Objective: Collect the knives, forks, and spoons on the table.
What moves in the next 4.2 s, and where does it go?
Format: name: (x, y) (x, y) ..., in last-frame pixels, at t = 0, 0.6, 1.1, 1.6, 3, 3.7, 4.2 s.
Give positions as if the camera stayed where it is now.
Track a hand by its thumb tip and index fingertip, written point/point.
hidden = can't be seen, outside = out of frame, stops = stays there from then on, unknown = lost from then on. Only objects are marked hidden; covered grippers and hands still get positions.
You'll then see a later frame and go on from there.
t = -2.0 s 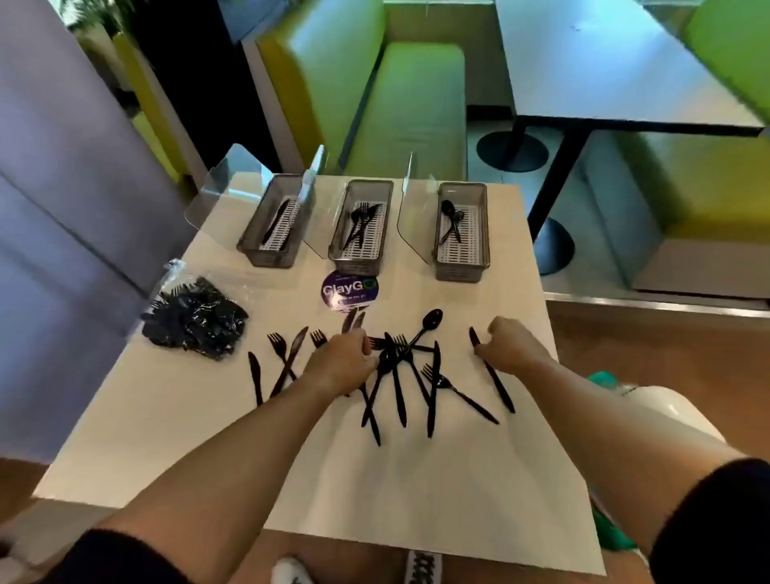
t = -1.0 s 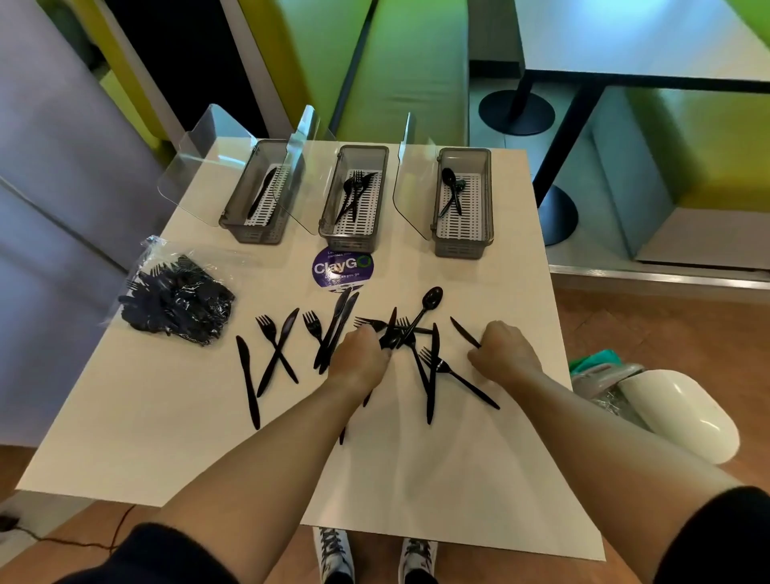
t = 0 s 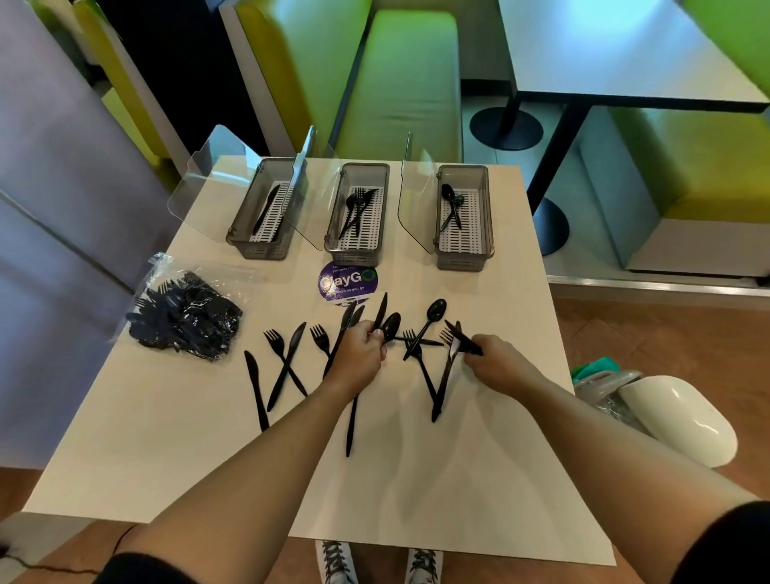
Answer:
bunch of black plastic cutlery: (380, 331) (371, 332) (368, 331) (380, 331) (320, 334) (310, 336) (297, 327)
black plastic knife: (446, 373) (451, 381) (453, 355) hidden hidden hidden hidden
black plastic spoon: (426, 326) (426, 326) (426, 326) hidden (425, 325) (397, 309) (368, 297)
left hand: (377, 331)/(386, 342) (372, 331)/(377, 348) (370, 330)/(375, 348) (381, 330)/(396, 335) (330, 312)/(335, 332) (324, 314)/(320, 343) (308, 310)/(315, 328)
right hand: (470, 353)/(466, 358) (436, 353)/(460, 356) (464, 362)/(466, 362) (424, 319)/(417, 315) (431, 310)/(438, 325) (392, 312)/(395, 313) (364, 303)/(364, 316)

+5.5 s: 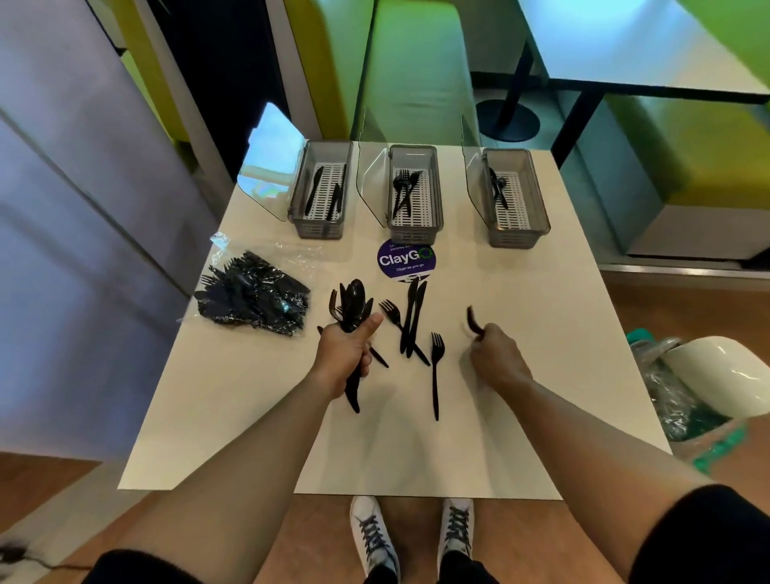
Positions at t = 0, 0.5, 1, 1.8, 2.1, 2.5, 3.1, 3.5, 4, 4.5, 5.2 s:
bunch of black plastic cutlery: (353, 328) (334, 329) (327, 319) (328, 314) (331, 310) (334, 297) (302, 309) (281, 324) (278, 342) (299, 351) (364, 289)
black plastic fork: (478, 331) (439, 328) hidden hidden hidden hidden hidden hidden hidden hidden hidden
black plastic fork: (436, 374) (456, 364) hidden hidden hidden hidden hidden hidden hidden hidden hidden
black plastic knife: (416, 319) (416, 319) (417, 317) (414, 304) hidden hidden hidden hidden hidden hidden hidden
black plastic fork: (404, 332) (404, 332) (404, 332) (410, 314) hidden hidden hidden hidden hidden hidden hidden
black plastic fork: (371, 350) (371, 350) (371, 350) (371, 350) (371, 350) (371, 350) (361, 339) (354, 331) (348, 339) hidden hidden
black plastic knife: (349, 385) (349, 385) (349, 385) (349, 385) (349, 385) (349, 385) (349, 385) (349, 385) (354, 349) (370, 337) hidden
left hand: (382, 315)/(365, 341) (361, 312)/(349, 340) (354, 302)/(343, 324) (355, 296)/(344, 322) (356, 297)/(349, 317) (364, 278)/(357, 293) (316, 293)/(306, 296) (290, 303)/(290, 305) (293, 329)/(294, 336) (317, 334)/(316, 343) (392, 279)/(384, 289)
right hand: (483, 344)/(481, 344) (450, 338)/(454, 340) (421, 291)/(427, 299) (422, 320)/(424, 316) (421, 307)/(422, 307) (353, 300)/(348, 303) (313, 342)/(309, 330) (339, 334)/(365, 322) (355, 347)/(367, 333) (380, 344)/(382, 339) (380, 292)/(371, 311)

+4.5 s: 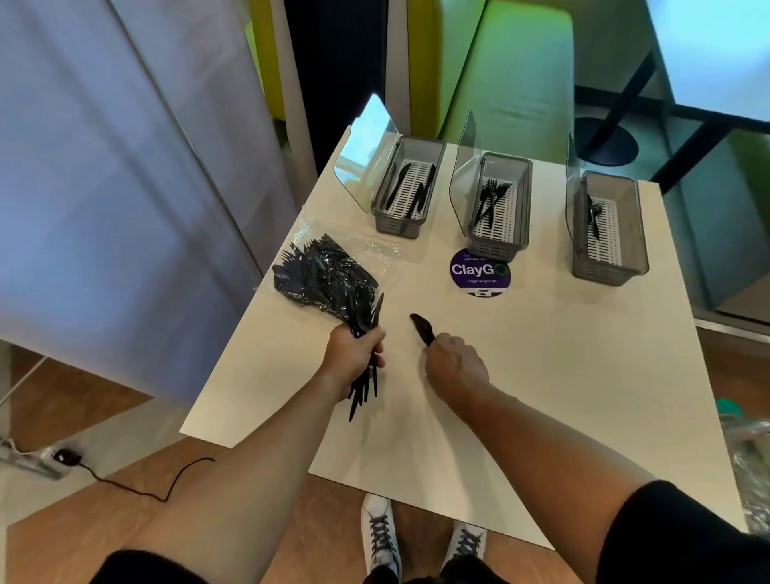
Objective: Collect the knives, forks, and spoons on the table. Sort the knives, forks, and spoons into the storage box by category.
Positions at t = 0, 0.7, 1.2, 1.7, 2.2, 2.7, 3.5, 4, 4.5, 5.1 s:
bunch of black plastic cutlery: (362, 343) (441, 296) (468, 294) (471, 254) (462, 237) (471, 245) (467, 238) (421, 215) (360, 207) (378, 196)
left hand: (382, 331)/(379, 339) (471, 292)/(462, 301) (492, 288)/(492, 289) (493, 243)/(497, 245) (490, 232)/(488, 239) (502, 235)/(505, 239) (501, 231)/(494, 248) (450, 205)/(444, 226) (382, 185)/(384, 212) (406, 182)/(400, 209)
right hand: (441, 354)/(442, 349) (458, 303)/(445, 321) (489, 304)/(468, 321) (526, 236)/(516, 244) (507, 207)/(503, 210) (505, 216)/(499, 227) (518, 190)/(514, 197) (514, 115)/(507, 117) (410, 164)/(405, 161) (384, 161)/(389, 167)

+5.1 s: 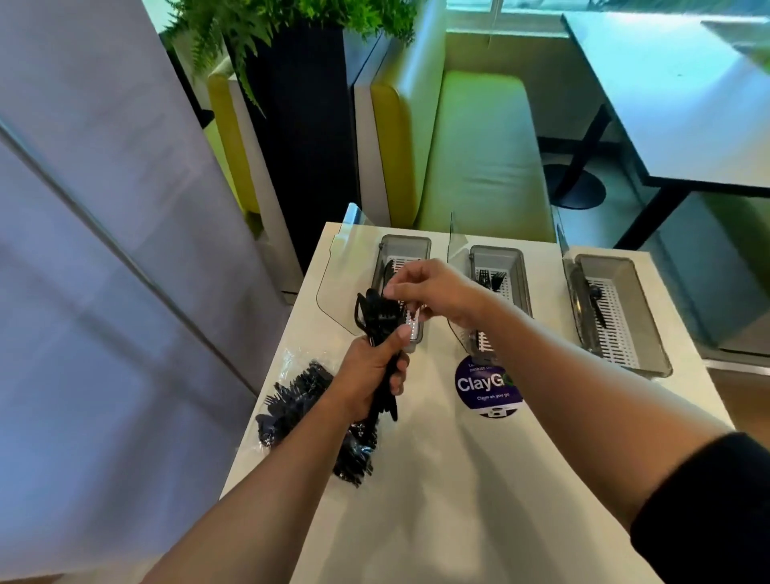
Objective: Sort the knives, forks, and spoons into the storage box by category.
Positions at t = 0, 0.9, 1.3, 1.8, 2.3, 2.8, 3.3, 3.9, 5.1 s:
bunch of black plastic cutlery: (383, 343) (492, 357) (501, 357) (475, 354) (463, 351) (493, 364) (506, 366) (522, 376) (503, 385)
left hand: (415, 330)/(408, 351) (529, 351)/(529, 371) (538, 358)/(538, 372) (509, 351)/(509, 365) (491, 341)/(499, 359) (526, 349)/(539, 370) (538, 349)/(553, 366) (556, 363)/(567, 370) (526, 370)/(561, 384)
right hand: (384, 294)/(389, 296) (530, 312)/(527, 320) (554, 303)/(534, 307) (544, 252)/(545, 261) (506, 278)/(500, 271) (508, 317)/(504, 325) (540, 310)/(518, 321) (640, 281)/(647, 290) (519, 326)/(520, 337)

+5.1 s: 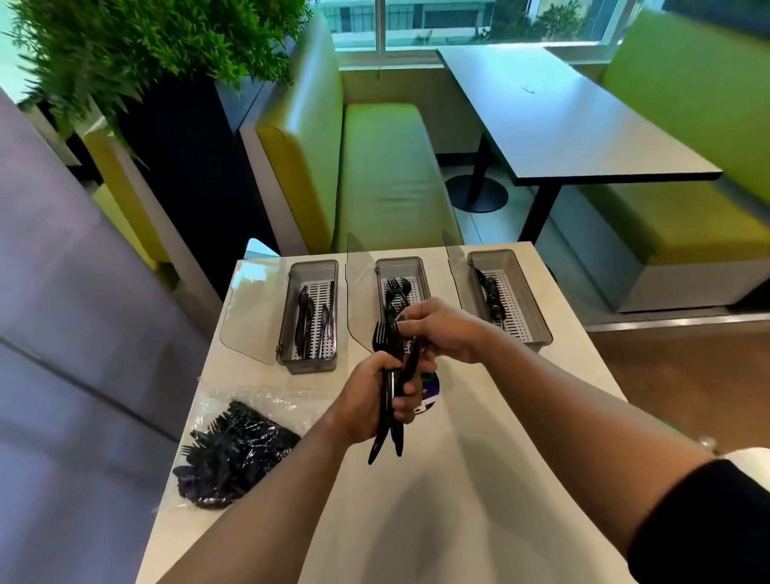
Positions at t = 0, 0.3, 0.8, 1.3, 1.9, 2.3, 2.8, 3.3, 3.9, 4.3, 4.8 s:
bunch of black plastic cutlery: (390, 383) (386, 376) (388, 362) (363, 365) (279, 388) (294, 381) (351, 352) (428, 282) (398, 314) stops
left hand: (401, 364)/(433, 369) (397, 351)/(425, 357) (399, 347)/(423, 360) (378, 342)/(403, 356) (283, 374)/(288, 380) (290, 358)/(305, 374) (352, 344)/(359, 360) (354, 333)/(357, 332) (351, 327)/(347, 316) (341, 332)/(339, 330) (238, 362)/(238, 368)
right hand: (396, 327)/(396, 337) (405, 316)/(406, 321) (409, 325)/(410, 326) (388, 308)/(384, 318) (317, 304)/(310, 306) (294, 290)/(295, 296) (342, 313)/(337, 322) (415, 253)/(411, 260) (412, 310)/(410, 300) (405, 310)/(401, 306) (293, 353)/(295, 358)

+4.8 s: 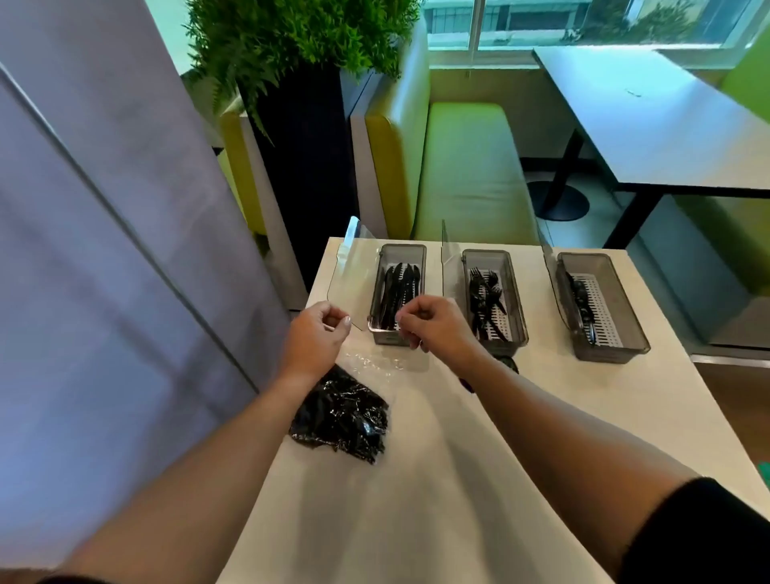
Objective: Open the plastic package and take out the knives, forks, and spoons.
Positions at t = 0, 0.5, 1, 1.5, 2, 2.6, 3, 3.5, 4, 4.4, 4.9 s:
clear plastic bag of black cutlery: (339, 412) (341, 407) (414, 422) (477, 438) (479, 436) (488, 433) (492, 419) (493, 414) (500, 415) (495, 419) (491, 436)
left hand: (348, 319)/(348, 324) (309, 392)/(291, 374) (375, 377)/(371, 387) (449, 377)/(443, 381) (461, 387)/(456, 378) (469, 349)/(474, 375) (462, 332)/(482, 351) (478, 330)/(496, 338) (494, 330)/(515, 337) (490, 332)/(511, 340) (494, 337)/(515, 348)
right hand: (400, 317)/(400, 322) (389, 382)/(403, 357) (460, 379)/(457, 373) (481, 407)/(484, 382) (484, 394)/(486, 374) (516, 343)/(517, 340) (512, 345)/(510, 357) (513, 384)/(495, 389) (508, 395)/(494, 401) (500, 416)/(483, 399) (491, 435)/(480, 419)

